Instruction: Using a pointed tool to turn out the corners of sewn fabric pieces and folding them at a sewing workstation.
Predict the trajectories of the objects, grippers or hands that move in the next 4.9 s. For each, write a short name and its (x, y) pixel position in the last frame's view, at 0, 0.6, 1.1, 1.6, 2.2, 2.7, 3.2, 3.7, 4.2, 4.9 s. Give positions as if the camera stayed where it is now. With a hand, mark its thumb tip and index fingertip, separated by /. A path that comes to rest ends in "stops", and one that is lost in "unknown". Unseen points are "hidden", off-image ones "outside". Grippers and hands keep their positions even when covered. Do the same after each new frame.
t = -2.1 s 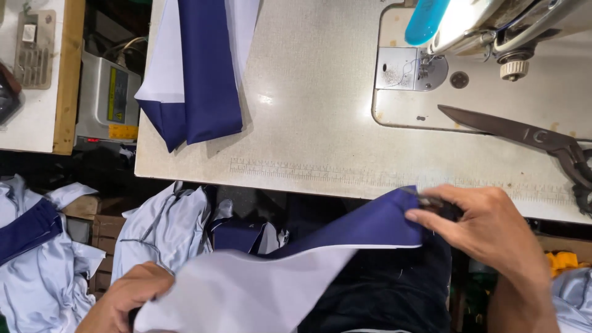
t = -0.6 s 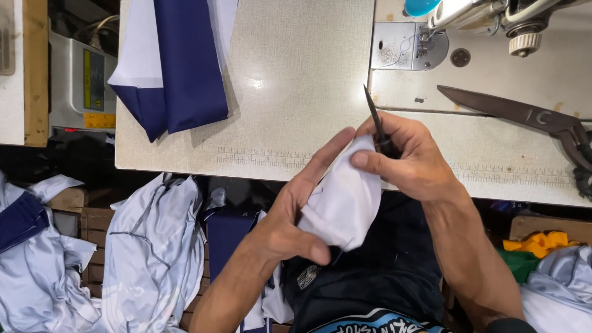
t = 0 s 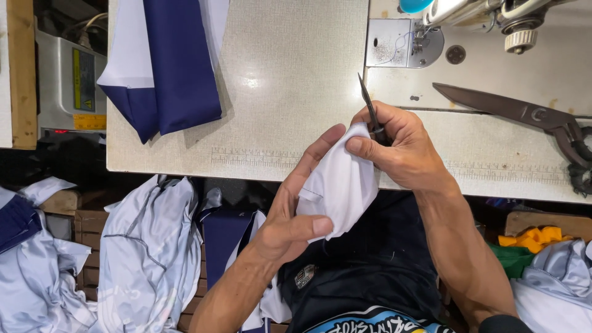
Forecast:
black pointed tool: (373, 118) (381, 132) (372, 191) (411, 159) (435, 147) (418, 169) (402, 191) hidden hidden hidden
navy and white sewn fabric piece: (337, 188) (322, 200) (291, 170) (344, 174) (375, 180) (351, 258) (336, 204) (358, 213) stops
left hand: (327, 225)/(340, 129) (312, 258)/(301, 135) (248, 139)/(256, 153) (327, 187)/(308, 189) (342, 213)/(322, 196) (305, 259)/(299, 229) (313, 185)/(309, 163) (343, 189)/(349, 170) (331, 184)/(333, 166) (336, 181)/(334, 166)
right hand: (347, 143)/(353, 137) (348, 158)/(355, 150) (322, 193)/(340, 175) (380, 145)/(391, 145) (381, 130)/(411, 147) (366, 173)/(391, 163) (374, 192)/(372, 180) (355, 202)/(364, 185) (362, 200)/(380, 209) (361, 200)/(377, 207)

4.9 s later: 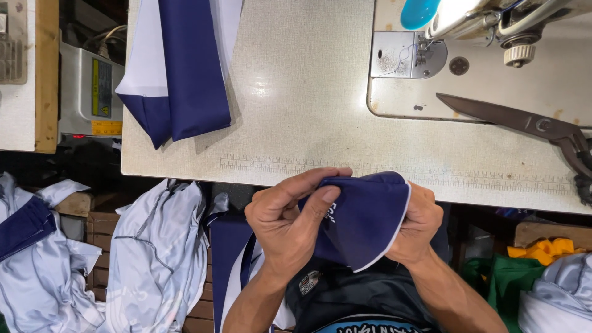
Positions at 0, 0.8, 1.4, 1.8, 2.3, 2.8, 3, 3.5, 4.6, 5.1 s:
black pointed tool: hidden hidden hidden hidden hidden hidden (401, 185) (400, 197) (410, 145) (408, 151)
navy and white sewn fabric piece: (359, 220) (363, 218) (361, 218) (357, 218) (360, 218) (319, 212) (338, 218) (333, 225) (110, 164) (231, 45)
left hand: (336, 187)/(335, 173) (338, 187)/(338, 171) (340, 186)/(338, 169) (335, 181)/(335, 165) (337, 186)/(337, 167) (288, 173)/(293, 161) (315, 180)/(325, 171) (312, 184)/(317, 191) outside/(52, 2) outside
right hand: (362, 207)/(379, 213) (362, 202)/(371, 185) (370, 200)/(383, 215) (356, 208)/(368, 196) (351, 204)/(355, 188) (411, 179)/(401, 173) (349, 189)/(354, 186) (350, 201)/(356, 198) (378, 143)/(376, 131) (377, 147)/(379, 137)

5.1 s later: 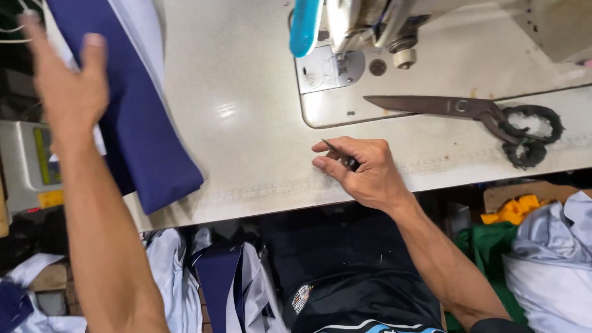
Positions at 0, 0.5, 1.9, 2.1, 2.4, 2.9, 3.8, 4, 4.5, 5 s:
black pointed tool: (344, 158) (346, 162) (351, 166) (343, 199) (378, 218) (400, 196) (367, 154) (367, 152) (352, 230) (402, 192)
navy and white sewn fabric piece: (227, 282) (233, 263) hidden hidden (327, 252) (350, 252) (326, 207) (325, 205) (279, 209) (337, 182)
left hand: (94, 38)/(24, 15) (241, 265)/(228, 263) unknown
right hand: (315, 161)/(316, 150) (318, 168)/(315, 157) (323, 167)/(318, 161) (315, 214)/(295, 195) (359, 252)/(345, 237) (361, 229)/(355, 218) (331, 179)/(336, 171) (330, 178)/(336, 170) (311, 219)/(314, 215) (365, 168)/(356, 164)

